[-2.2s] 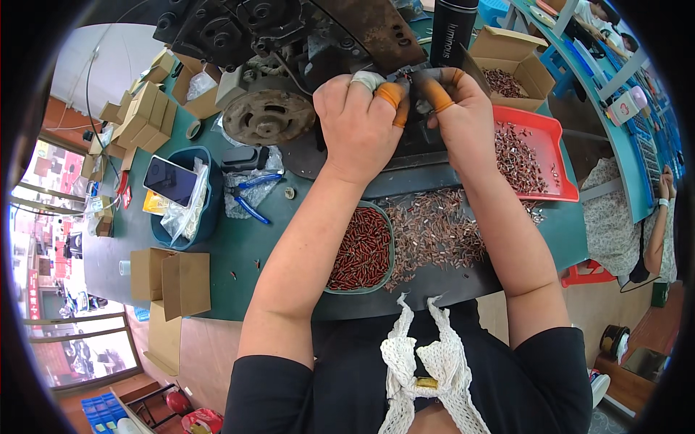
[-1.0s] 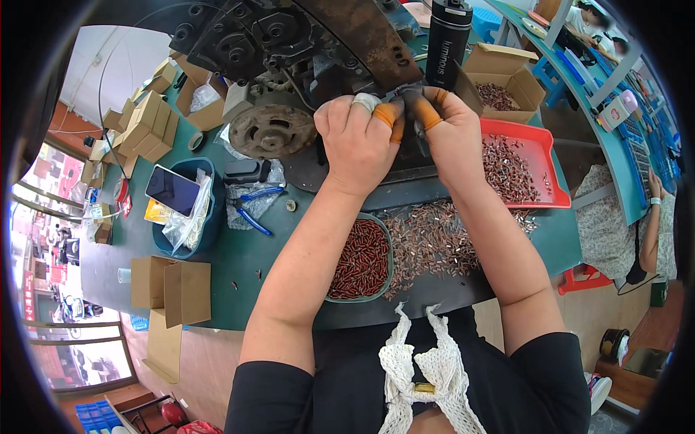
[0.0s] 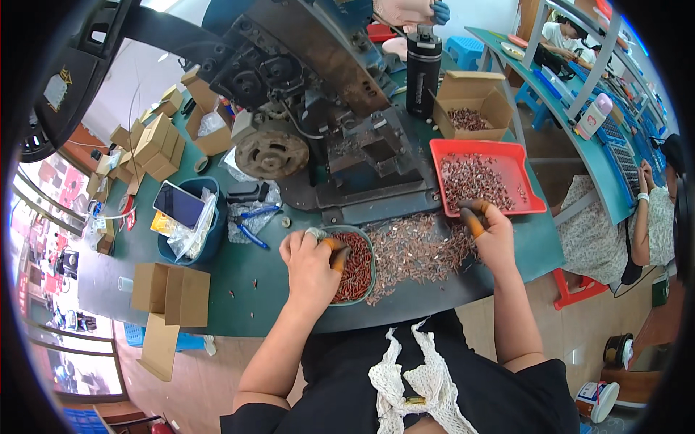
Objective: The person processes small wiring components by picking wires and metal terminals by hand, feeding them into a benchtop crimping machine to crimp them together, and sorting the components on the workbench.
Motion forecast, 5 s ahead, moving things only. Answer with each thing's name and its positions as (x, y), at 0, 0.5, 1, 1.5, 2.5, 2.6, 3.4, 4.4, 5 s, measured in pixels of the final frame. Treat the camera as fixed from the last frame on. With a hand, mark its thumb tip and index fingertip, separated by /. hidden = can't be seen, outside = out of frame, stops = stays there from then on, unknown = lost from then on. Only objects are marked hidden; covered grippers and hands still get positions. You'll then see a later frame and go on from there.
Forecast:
small red wire component: hidden (354, 243) (372, 262) (373, 269) (381, 123) (381, 121) (383, 115) hidden hidden
left hand: (343, 252)/(338, 246) (346, 250)/(341, 240) (364, 269)/(354, 258) (371, 278)/(361, 265) (373, 145)/(368, 136) (373, 143)/(369, 133) (376, 138)/(374, 129) (346, 260)/(338, 236) (341, 253)/(338, 245)
right hand: (465, 213)/(465, 204) (371, 242)/(367, 243) (389, 261)/(388, 258) (468, 297)/(473, 272) (389, 120)/(394, 116) (388, 119)/(393, 116) (390, 121)/(397, 118) (490, 183)/(489, 175) (402, 247)/(401, 238)

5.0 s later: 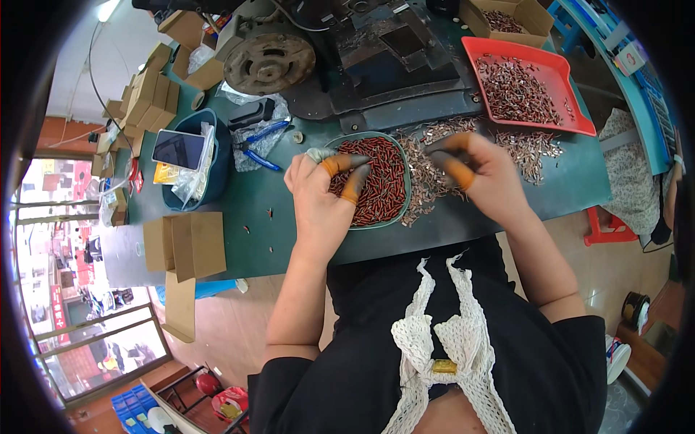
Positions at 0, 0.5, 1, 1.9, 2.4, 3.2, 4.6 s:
small red wire component: (369, 161) (387, 185) (421, 237) (401, 215) (402, 160) (399, 10) hidden
left hand: (364, 173)/(360, 163) (379, 199)/(372, 185) (422, 247)/(414, 228) (397, 227)/(386, 204) (396, 171)/(388, 159) (395, 36)/(386, 28) (393, 68)/(385, 49)
right hand: (438, 163)/(435, 152) (394, 184)/(393, 184) (456, 238)/(458, 225) (514, 224)/(520, 196) (497, 172)/(504, 162) (409, 11)/(414, 8) (432, 32)/(427, 27)

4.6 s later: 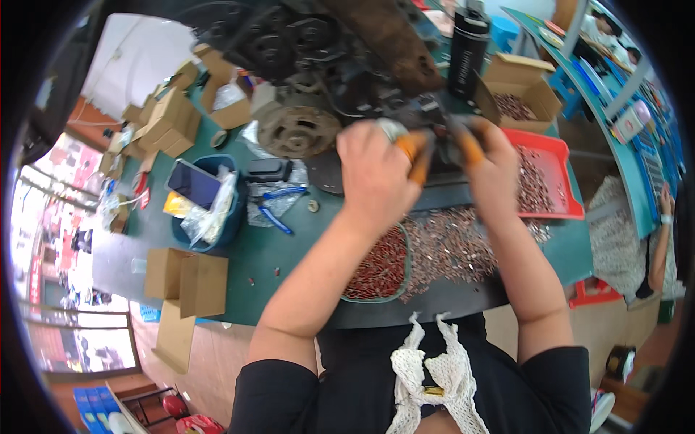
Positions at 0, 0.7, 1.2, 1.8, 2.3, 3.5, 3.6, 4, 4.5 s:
small red wire component: hidden hidden (379, 236) (383, 247) (405, 291) (427, 136) (429, 120) (432, 102) (432, 99)
left hand: (417, 159)/(414, 143) (381, 249)/(379, 239) (372, 248)/(368, 239) (377, 267)/(371, 248) (401, 299)/(397, 289) (416, 152)/(412, 145) (418, 139)/(414, 130) (423, 125)/(418, 116) (425, 120)/(419, 114)
right hand: (456, 129)/(452, 121) (493, 218)/(493, 203) (404, 247)/(403, 233) (390, 252)/(387, 243) (503, 285)/(508, 272) (457, 118)/(457, 107) (446, 109)/(449, 100) (443, 105)/(448, 100) (441, 108)/(447, 103)

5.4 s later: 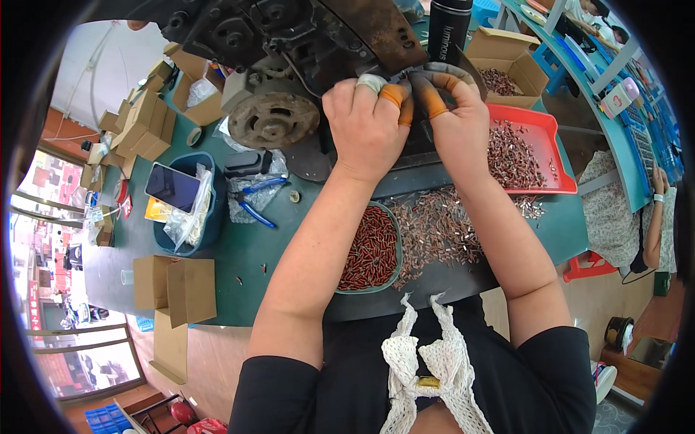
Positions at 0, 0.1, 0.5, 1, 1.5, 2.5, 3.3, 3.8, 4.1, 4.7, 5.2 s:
small red wire component: hidden hidden hidden hidden (357, 223) (352, 247) (395, 290) (400, 264) (405, 190) (409, 83) (410, 80)
left hand: (402, 103)/(394, 96) (403, 103)/(398, 95) (380, 217)/(377, 200) (375, 241)/(372, 231) (353, 238)/(348, 229) (349, 258)/(340, 247) (396, 295)/(383, 277) (398, 275)/(388, 260) (393, 202)/(389, 195) (402, 105)/(395, 97) (400, 106)/(397, 97)
right hand: (419, 86)/(423, 78) (417, 86)/(422, 80) (515, 141)/(517, 126) (444, 246)/(442, 233) (405, 238)/(399, 225) (362, 253)/(359, 243) (497, 262)/(502, 245) (496, 292)/(501, 285) (486, 228)/(494, 217) (418, 86)/(424, 78) (420, 87)/(425, 81)

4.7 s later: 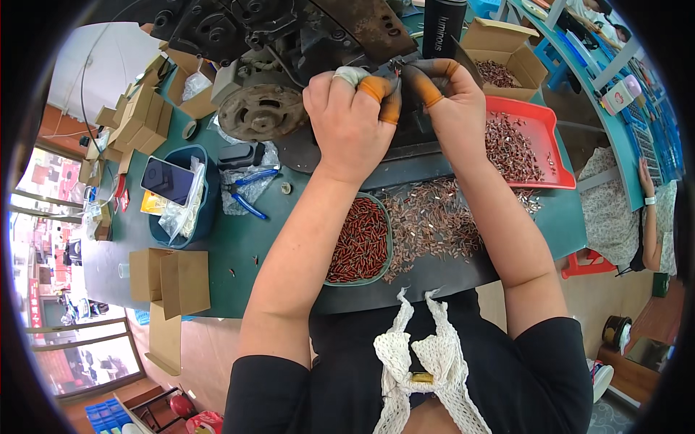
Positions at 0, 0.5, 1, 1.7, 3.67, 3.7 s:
left hand: (390, 94)/(383, 86) (389, 95)/(385, 86) (394, 88)/(391, 78) (389, 98)/(380, 88) (165, 160)/(135, 187) (168, 158)/(136, 186)
right hand: (407, 75)/(414, 68) (410, 77)/(416, 71) (409, 76)/(415, 71) (409, 84)/(411, 73) (386, 230)/(388, 222) (389, 233)/(392, 224)

